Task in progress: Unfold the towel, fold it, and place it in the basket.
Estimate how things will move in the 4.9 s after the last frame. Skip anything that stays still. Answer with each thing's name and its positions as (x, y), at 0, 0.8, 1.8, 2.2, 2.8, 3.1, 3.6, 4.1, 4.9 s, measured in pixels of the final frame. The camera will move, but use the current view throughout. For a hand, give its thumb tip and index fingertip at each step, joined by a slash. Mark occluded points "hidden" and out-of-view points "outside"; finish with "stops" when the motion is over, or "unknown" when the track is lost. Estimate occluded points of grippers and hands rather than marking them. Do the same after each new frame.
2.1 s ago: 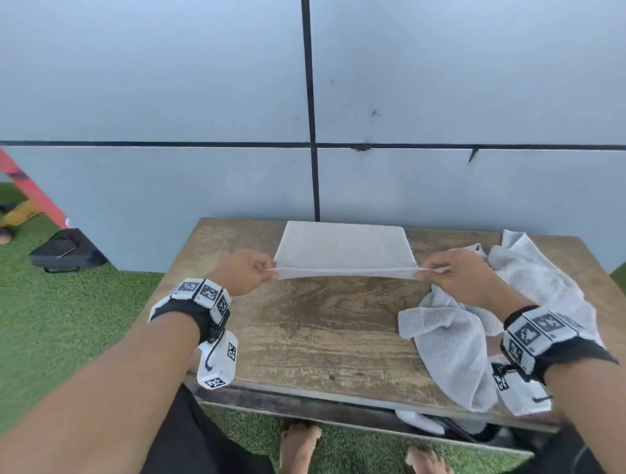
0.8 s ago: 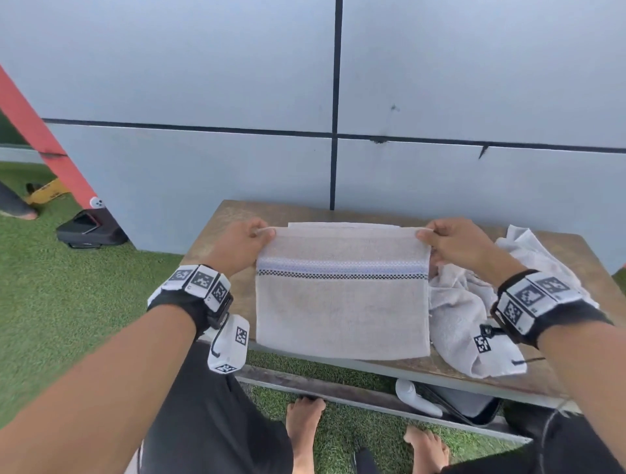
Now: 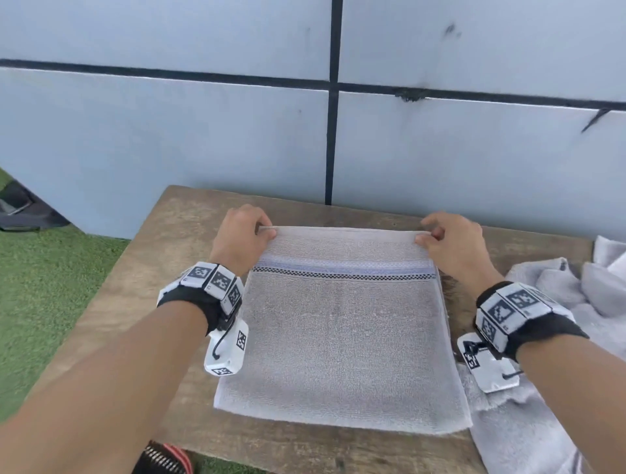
light grey towel with checkered stripe: (343, 327) (346, 347) (344, 257) (324, 414) (323, 328) (325, 317) (329, 342) (327, 408) (337, 325)
left hand: (273, 232)/(268, 234) (231, 268)/(226, 262) (127, 224)/(131, 219) outside (219, 291)/(217, 298) (234, 280)/(232, 282) (235, 294)/(227, 291) (223, 341)/(211, 333) (186, 317)/(186, 308)
right hand: (418, 236)/(421, 231) (476, 246)/(475, 247) (572, 222)/(561, 221) (465, 438)/(462, 438) (421, 274)/(418, 280) (411, 269)/(405, 274) (424, 303)/(415, 305) (435, 356)/(425, 363) (490, 299)/(485, 296)

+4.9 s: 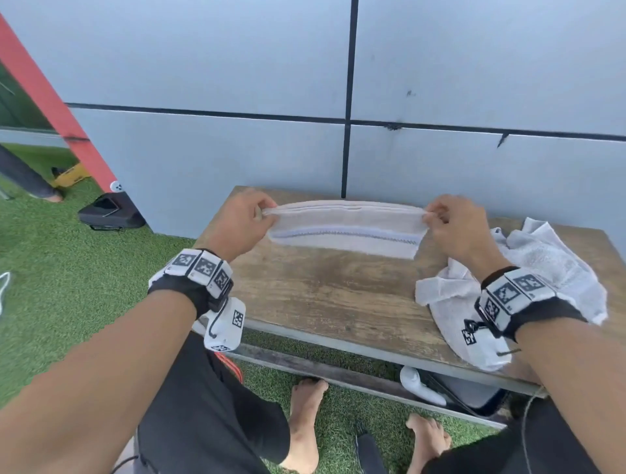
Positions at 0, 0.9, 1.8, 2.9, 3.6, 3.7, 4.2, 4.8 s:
light grey towel with checkered stripe: (347, 227) (343, 278) stops
left hand: (274, 217)/(276, 210) (273, 288)/(264, 295) (269, 298)/(263, 292) (264, 277)/(260, 272) (268, 299)/(263, 292) (270, 297)/(265, 291) (337, 271)/(336, 250) (337, 275)/(330, 251)
right hand: (427, 218)/(424, 217) (421, 291)/(431, 296) (416, 301)/(427, 289) (417, 283)/(427, 276) (416, 301)/(429, 293) (419, 301)/(433, 295) (343, 273)/(344, 251) (347, 275)/(354, 252)

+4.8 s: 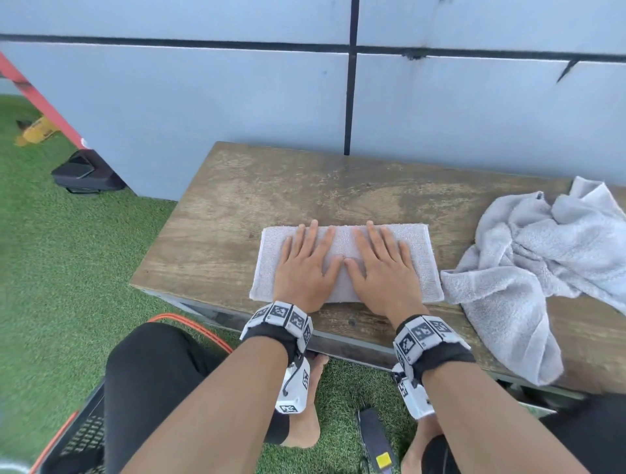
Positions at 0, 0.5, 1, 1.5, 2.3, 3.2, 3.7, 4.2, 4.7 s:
light grey towel with checkered stripe: (345, 263) (344, 264) (347, 264) (339, 258) (351, 291) (360, 285) (343, 279) (349, 273) (349, 269)
left hand: (338, 257)/(330, 227) (319, 255)/(304, 225) (303, 257)/(286, 228) (303, 267)/(273, 241) (267, 332)/(322, 293) (331, 283)/(325, 294) (316, 255)/(297, 281) (318, 239)/(311, 265) (320, 236)/(309, 259)
right hand: (350, 258)/(359, 228) (373, 258)/(389, 227) (401, 255)/(411, 230) (370, 293)/(364, 265) (400, 330)/(376, 277) (368, 341)/(369, 307) (368, 278)/(374, 286) (373, 264)/(388, 287) (372, 256)/(388, 283)

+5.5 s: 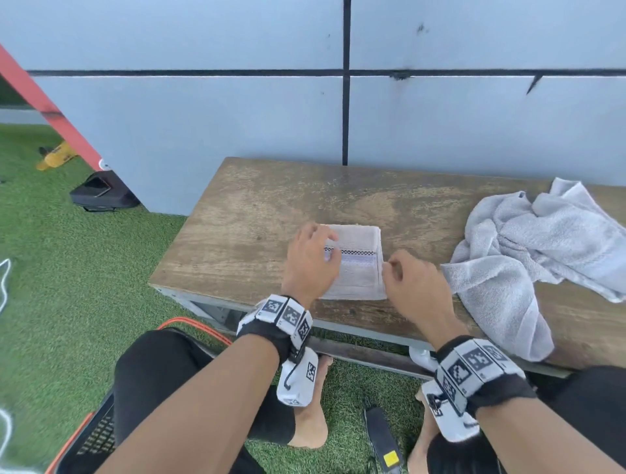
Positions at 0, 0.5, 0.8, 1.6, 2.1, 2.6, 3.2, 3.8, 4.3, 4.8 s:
light grey towel with checkered stripe: (350, 262) (342, 259) (344, 257) (345, 256) (344, 255) (343, 260) (343, 262) (350, 280) (350, 271) (178, 294)
left hand: (336, 247)/(335, 238) (371, 284)/(374, 268) (378, 279)/(383, 266) (330, 257)/(338, 246) (340, 251)/(335, 228) (329, 255)/(324, 231) (320, 258)/(306, 236) (329, 274)/(312, 270) (332, 261)/(317, 253) (168, 257)/(163, 253)
right hand: (386, 264)/(388, 274) (383, 291)/(379, 274) (384, 290)/(378, 285) (343, 248)/(347, 233) (345, 255)/(348, 230) (356, 252)/(363, 227) (367, 252)/(388, 231) (366, 272)/(391, 249) (369, 259)/(387, 241) (246, 257)/(258, 209)

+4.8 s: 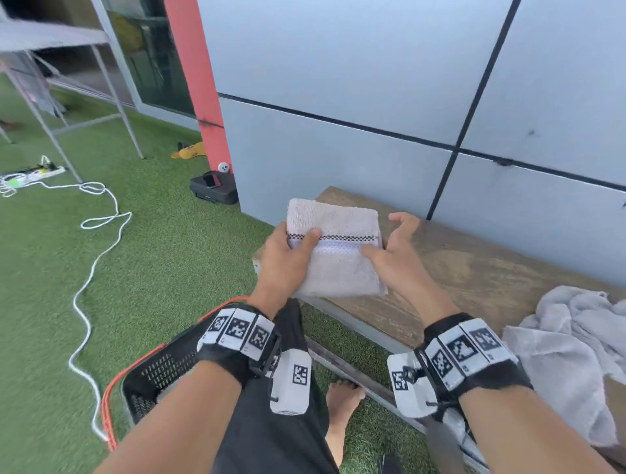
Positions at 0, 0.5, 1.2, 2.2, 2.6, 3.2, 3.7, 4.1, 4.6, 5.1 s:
light grey towel with checkered stripe: (335, 247) (134, 295) (199, 389) (183, 386) (183, 385) (177, 352) hidden hidden hidden hidden
second light grey striped towel: (562, 362) (562, 362) (562, 362) (562, 362) (562, 362) (562, 362) (562, 362) (555, 326) (512, 309) (452, 265)
left hand: (316, 229)/(310, 226) (124, 289)/(119, 295) (181, 398)/(185, 397) (177, 399)/(167, 398) (181, 403)/(164, 400) (175, 275)/(182, 269) (355, 239)/(358, 244) (474, 321)/(477, 320) (486, 295)/(501, 277) (411, 221)/(419, 229)
right hand: (367, 247)/(387, 217) (179, 280)/(187, 256) (214, 369)/(207, 369) (208, 378)/(208, 377) (202, 374)/(204, 374) (171, 231)/(172, 236) (384, 223)/(378, 232) (529, 342)/(563, 331) (531, 295)/(536, 281) (520, 329)/(539, 322)

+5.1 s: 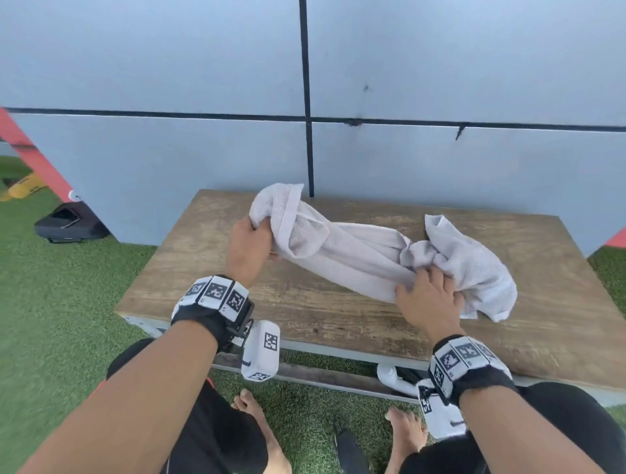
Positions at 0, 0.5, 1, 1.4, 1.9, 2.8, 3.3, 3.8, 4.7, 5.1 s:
second light grey striped towel: (333, 244) (334, 285) (319, 285) (301, 279) (302, 269) (297, 279) (294, 275) (298, 264) (322, 293) (325, 278)
left hand: (270, 219)/(281, 224) (292, 257)/(289, 245) (346, 350)/(348, 319) (362, 319)/(355, 296) (296, 218)/(287, 241) (299, 227)/(272, 234) (286, 230)/(243, 233) (257, 214)/(236, 220) (275, 292)/(265, 300) (314, 288)/(301, 296)
right hand: (403, 285)/(418, 270) (399, 309)/(400, 303) (391, 322)/(373, 305) (373, 289)/(370, 292) (357, 269)/(366, 279) (358, 244)/(360, 244) (387, 248)/(386, 245) (398, 234)/(397, 230) (387, 285)/(388, 292) (356, 279)/(342, 285)

